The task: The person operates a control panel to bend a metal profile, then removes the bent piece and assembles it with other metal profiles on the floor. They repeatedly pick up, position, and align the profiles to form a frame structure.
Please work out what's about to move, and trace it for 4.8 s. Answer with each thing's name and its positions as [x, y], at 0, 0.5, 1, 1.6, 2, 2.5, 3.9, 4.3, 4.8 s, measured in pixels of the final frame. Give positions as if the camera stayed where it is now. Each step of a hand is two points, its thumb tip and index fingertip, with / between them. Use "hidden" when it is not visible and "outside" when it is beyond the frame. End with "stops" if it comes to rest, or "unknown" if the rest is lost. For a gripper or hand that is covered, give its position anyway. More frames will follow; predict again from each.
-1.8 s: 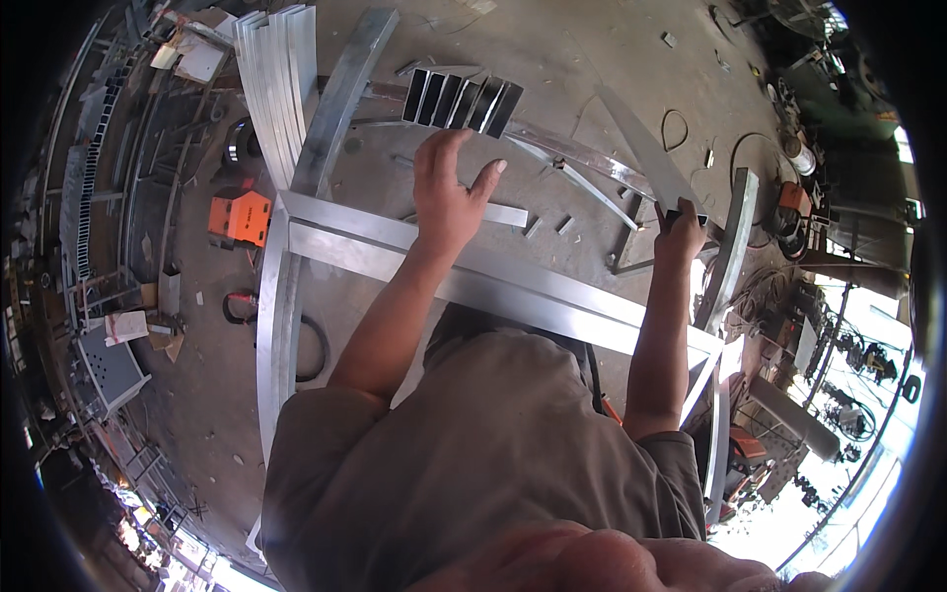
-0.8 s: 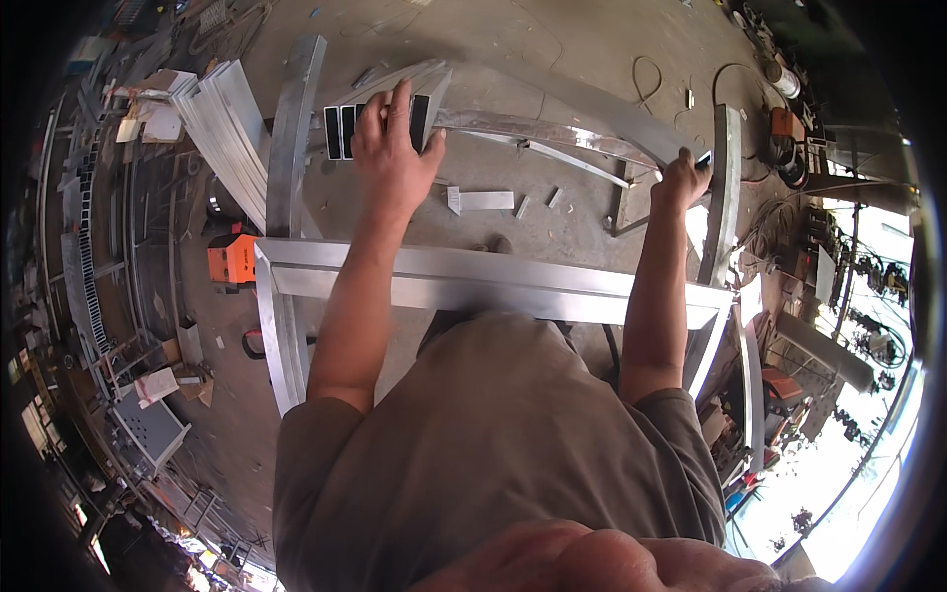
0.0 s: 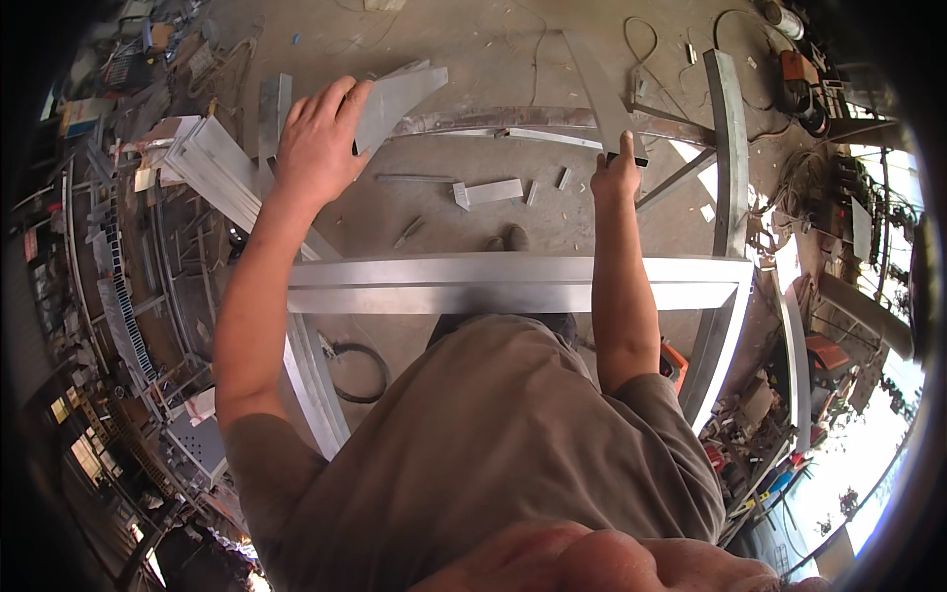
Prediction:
rectangular aluminium tube: [601, 96] [598, 120] stops
rectangular aluminium tube: [391, 101] [219, 279] [293, 324] [360, 381] [469, 350] [475, 319] [518, 324] [545, 312] [526, 192]
left hand: [359, 145]/[369, 81] [232, 435]/[126, 430] [266, 499]/[188, 498] [253, 476]/[218, 463] [300, 343]/[307, 331] [335, 319]/[350, 301] [316, 328]/[334, 312] [331, 351]/[348, 329] [408, 337]/[423, 300]
right hand: [628, 135]/[620, 140] [441, 53]/[426, 80] [422, 100]/[401, 102] [664, 162]/[630, 139] [699, 354]/[689, 335] [639, 341]/[617, 325] [643, 345]/[631, 329] [711, 337]/[703, 306] [589, 60]/[577, 62]

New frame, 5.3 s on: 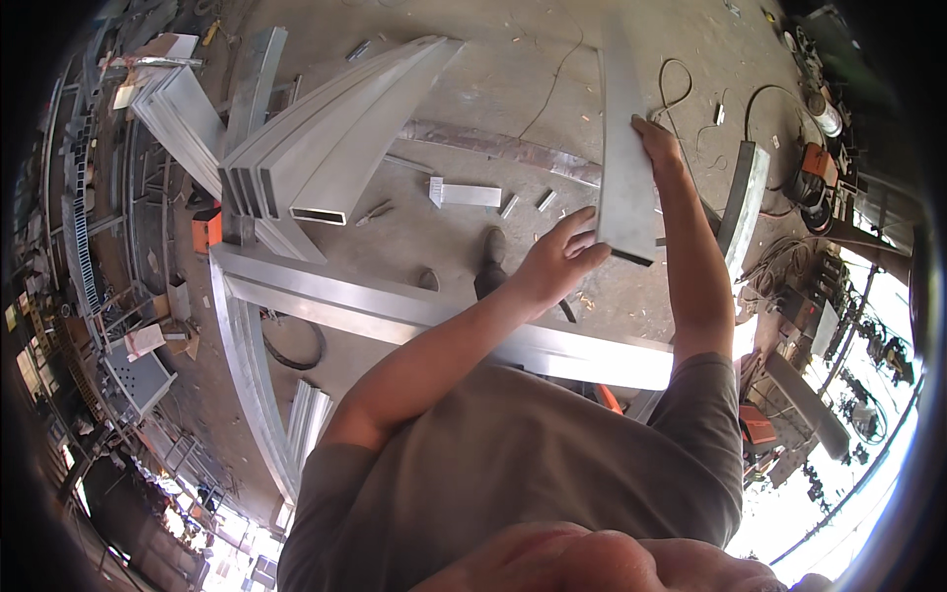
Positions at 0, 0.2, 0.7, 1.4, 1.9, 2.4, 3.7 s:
rectangular aluminium tube: [626, 155] [631, 160] [632, 170] [617, 191] stops
left hand: [602, 249]/[587, 212] [470, 232]/[455, 209] [344, 235]/[343, 225] [353, 335]/[362, 317] [279, 422]/[281, 406] [281, 476]/[283, 467] [232, 389]/[234, 384]
right hand: [630, 116]/[625, 125] [632, 123]/[630, 130] [636, 143]/[645, 140] [668, 107]/[656, 87] [268, 359]/[274, 341] [246, 416]/[246, 405] [138, 110]/[134, 86]

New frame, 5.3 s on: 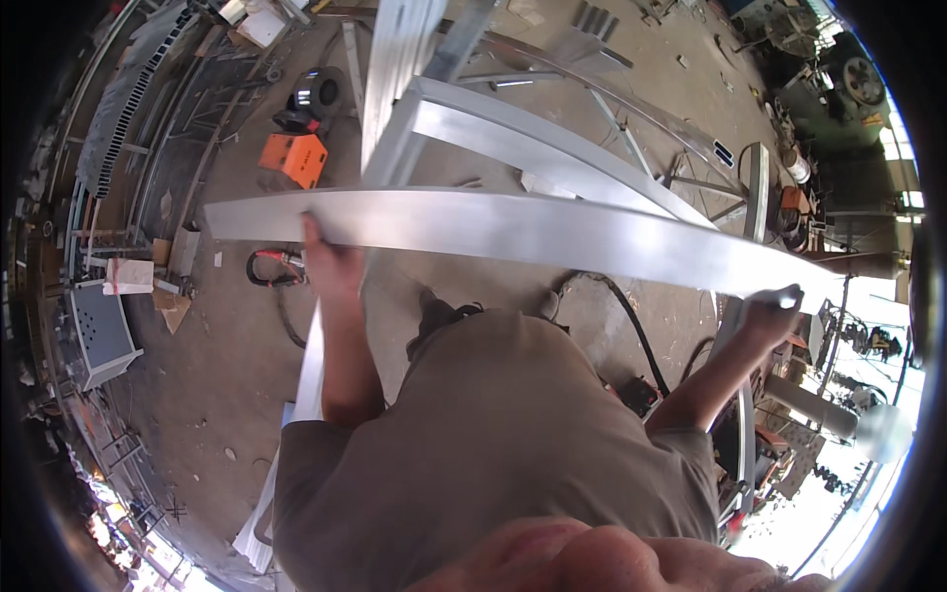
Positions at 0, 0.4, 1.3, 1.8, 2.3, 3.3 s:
long aluminium profile: [496, 226] [610, 272] [595, 240] [613, 270] [620, 252] [633, 251]
left hand: [308, 218]/[324, 200] [485, 206]/[497, 201] [454, 155]/[459, 165] [429, 153]/[435, 171] [437, 146]/[441, 160] [450, 150]/[459, 161]
right hand: [781, 281]/[778, 267] [735, 335]/[725, 327] [711, 300]/[691, 283] [691, 314]/[676, 298] [700, 290]/[687, 280] [730, 304]/[712, 290]

